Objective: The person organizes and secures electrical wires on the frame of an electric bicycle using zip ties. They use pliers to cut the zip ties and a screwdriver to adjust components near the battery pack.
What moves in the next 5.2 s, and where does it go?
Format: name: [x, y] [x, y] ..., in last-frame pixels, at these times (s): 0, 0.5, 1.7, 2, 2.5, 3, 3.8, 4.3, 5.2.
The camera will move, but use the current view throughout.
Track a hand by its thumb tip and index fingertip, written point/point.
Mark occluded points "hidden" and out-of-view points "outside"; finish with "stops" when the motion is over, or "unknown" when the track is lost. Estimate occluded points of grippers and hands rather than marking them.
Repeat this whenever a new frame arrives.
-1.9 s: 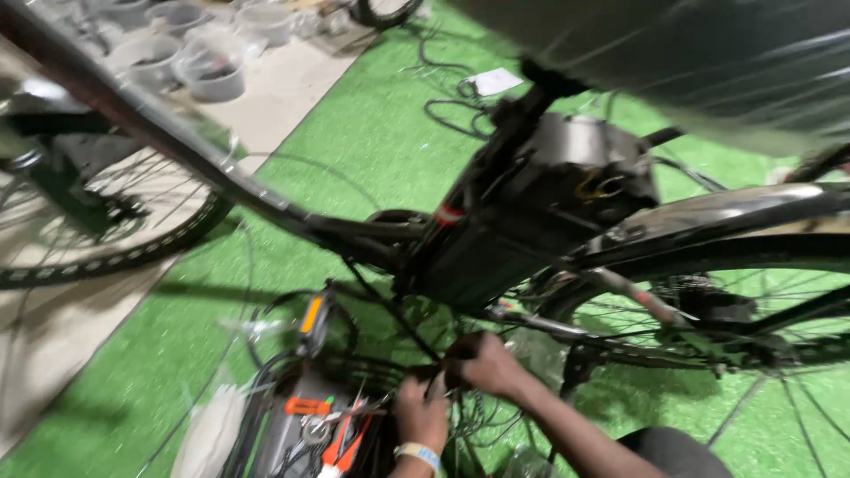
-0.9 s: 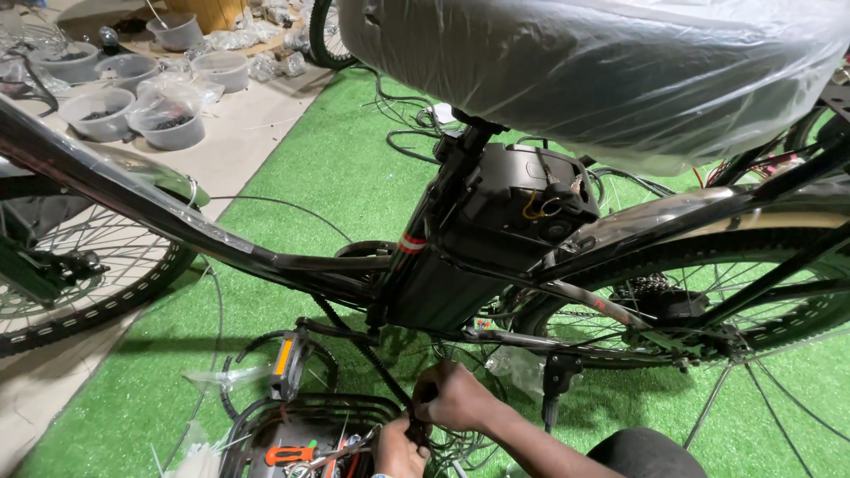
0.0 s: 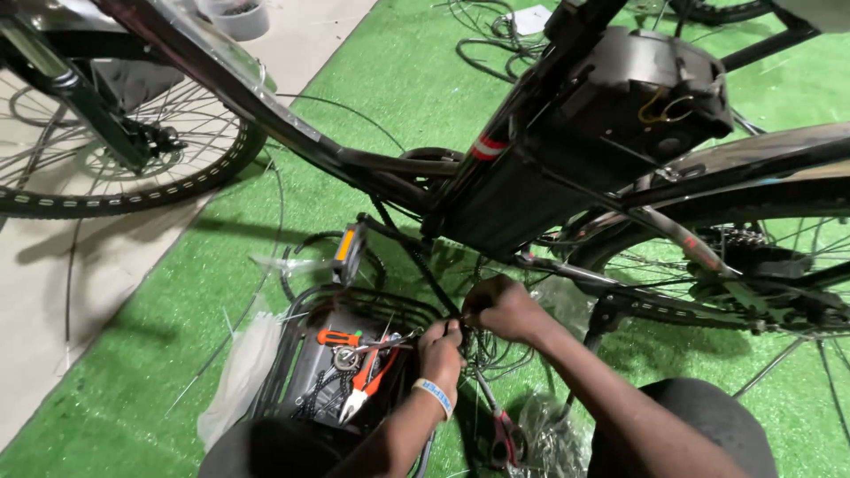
black cable bundle: [436, 285] [436, 294] [439, 292] [440, 298] [443, 303] [442, 302] stops
left hand: [454, 328]/[464, 326] [458, 337]/[465, 327] [449, 327]/[465, 330] [455, 335]/[469, 336] [457, 342]/[460, 332] [447, 334]/[454, 341] [461, 339]/[465, 332] [457, 339]/[468, 339] [441, 335]/[457, 353]
right hand: [476, 316]/[469, 309] [469, 323]/[468, 313] [466, 325]/[469, 312] [474, 327]/[472, 324] [471, 337]/[465, 345] [466, 335]/[468, 337] [472, 332]/[470, 322] [479, 333]/[477, 328] [464, 339]/[464, 345]

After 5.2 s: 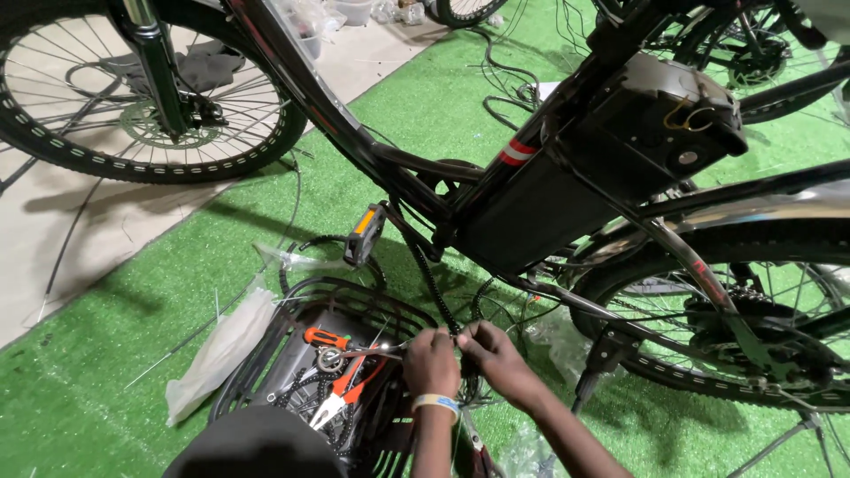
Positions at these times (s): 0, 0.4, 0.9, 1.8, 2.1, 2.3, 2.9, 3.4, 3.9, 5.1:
left hand: [439, 331]/[452, 352] [451, 327]/[458, 362] [465, 342]/[469, 339] [464, 348]/[455, 349] [464, 339]/[463, 348] [449, 331]/[465, 358] [458, 337]/[460, 341] [459, 347]/[465, 345] [466, 347]/[461, 346] [467, 345]/[469, 340]
right hand: [461, 337]/[460, 345] [491, 352]/[478, 333] [485, 334]/[480, 327] [476, 336]/[468, 347] [474, 327]/[467, 342] [471, 333]/[469, 336] [471, 341]/[471, 337] [479, 341]/[483, 344] [477, 334]/[466, 341] [483, 338]/[483, 335]

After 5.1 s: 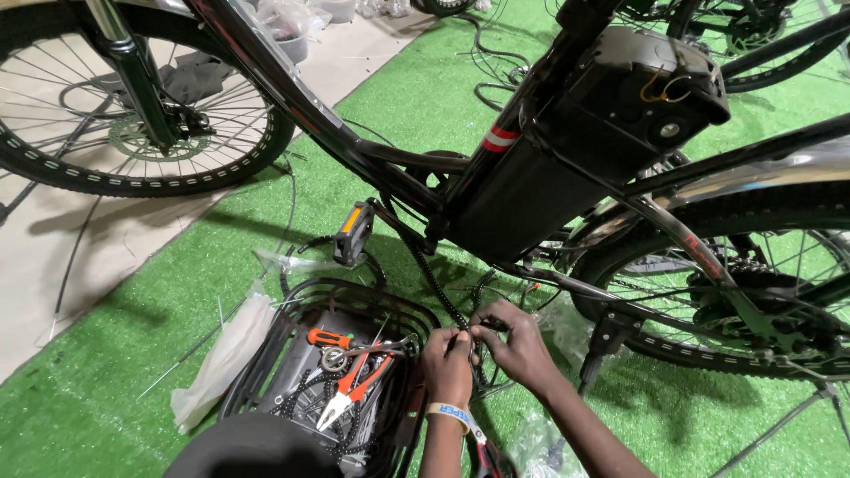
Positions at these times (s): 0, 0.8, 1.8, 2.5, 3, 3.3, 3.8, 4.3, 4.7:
right hand: [475, 330]/[476, 327] [465, 335]/[465, 350] [483, 335]/[481, 331] [480, 338]/[475, 338] [474, 334]/[469, 345] [485, 343]/[480, 330] [486, 334]/[486, 332] [484, 339]/[480, 337] [468, 340]/[471, 349]

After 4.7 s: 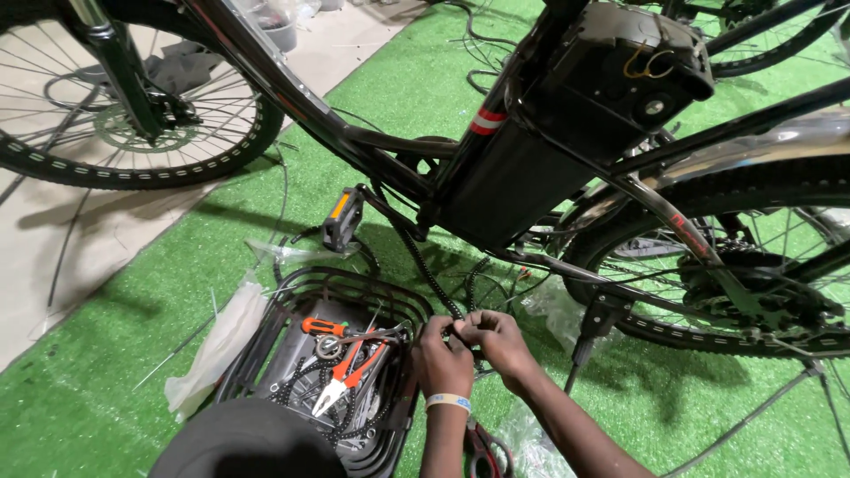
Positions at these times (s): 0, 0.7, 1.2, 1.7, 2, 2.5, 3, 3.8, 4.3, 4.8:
left hand: [453, 340]/[453, 326] [455, 318]/[458, 329] [468, 334]/[469, 328] [461, 337]/[457, 321] [459, 340]/[459, 328] [441, 324]/[448, 344] [443, 330]/[450, 334] [468, 342]/[463, 338] [461, 340]/[462, 343] [453, 332]/[455, 340]
right hand: [459, 327]/[462, 335] [474, 339]/[472, 321] [482, 328]/[482, 328] [481, 332]/[472, 329] [478, 322]/[468, 338] [458, 337]/[468, 326] [473, 333]/[469, 326] [486, 331]/[477, 326] [472, 330]/[467, 341] [484, 356]/[462, 328]

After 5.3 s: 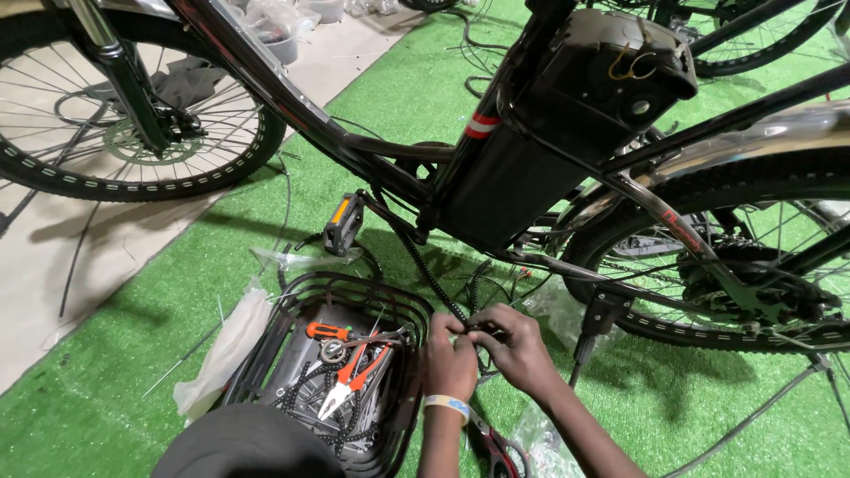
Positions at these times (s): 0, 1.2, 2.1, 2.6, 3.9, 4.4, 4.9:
left hand: [459, 338]/[461, 335] [464, 342]/[463, 341] [459, 325]/[460, 341] [462, 340]/[459, 352] [467, 334]/[457, 324] [464, 332]/[455, 326] [469, 347]/[457, 335]
right hand: [471, 336]/[469, 327] [480, 332]/[472, 334] [468, 353]/[465, 337] [466, 357]/[467, 336] [477, 341]/[473, 335] stops

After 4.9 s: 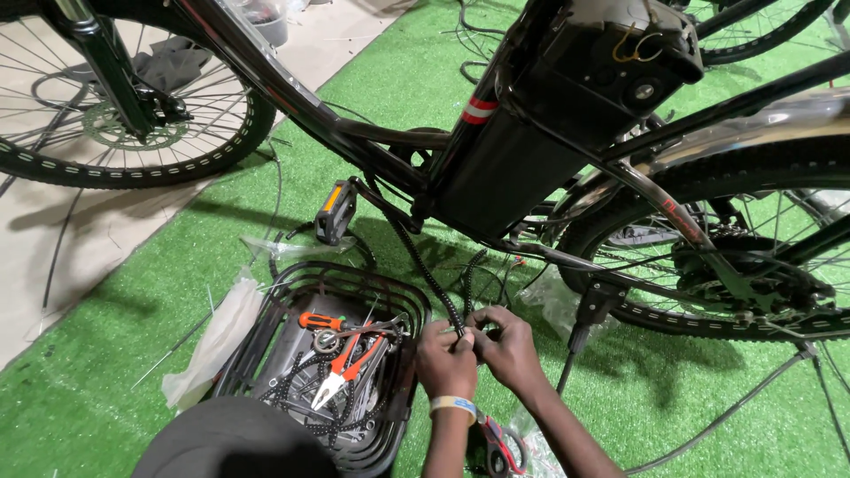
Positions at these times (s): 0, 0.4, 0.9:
right hand: [472, 333]/[469, 327] [467, 334]/[468, 335] [472, 333]/[467, 351]

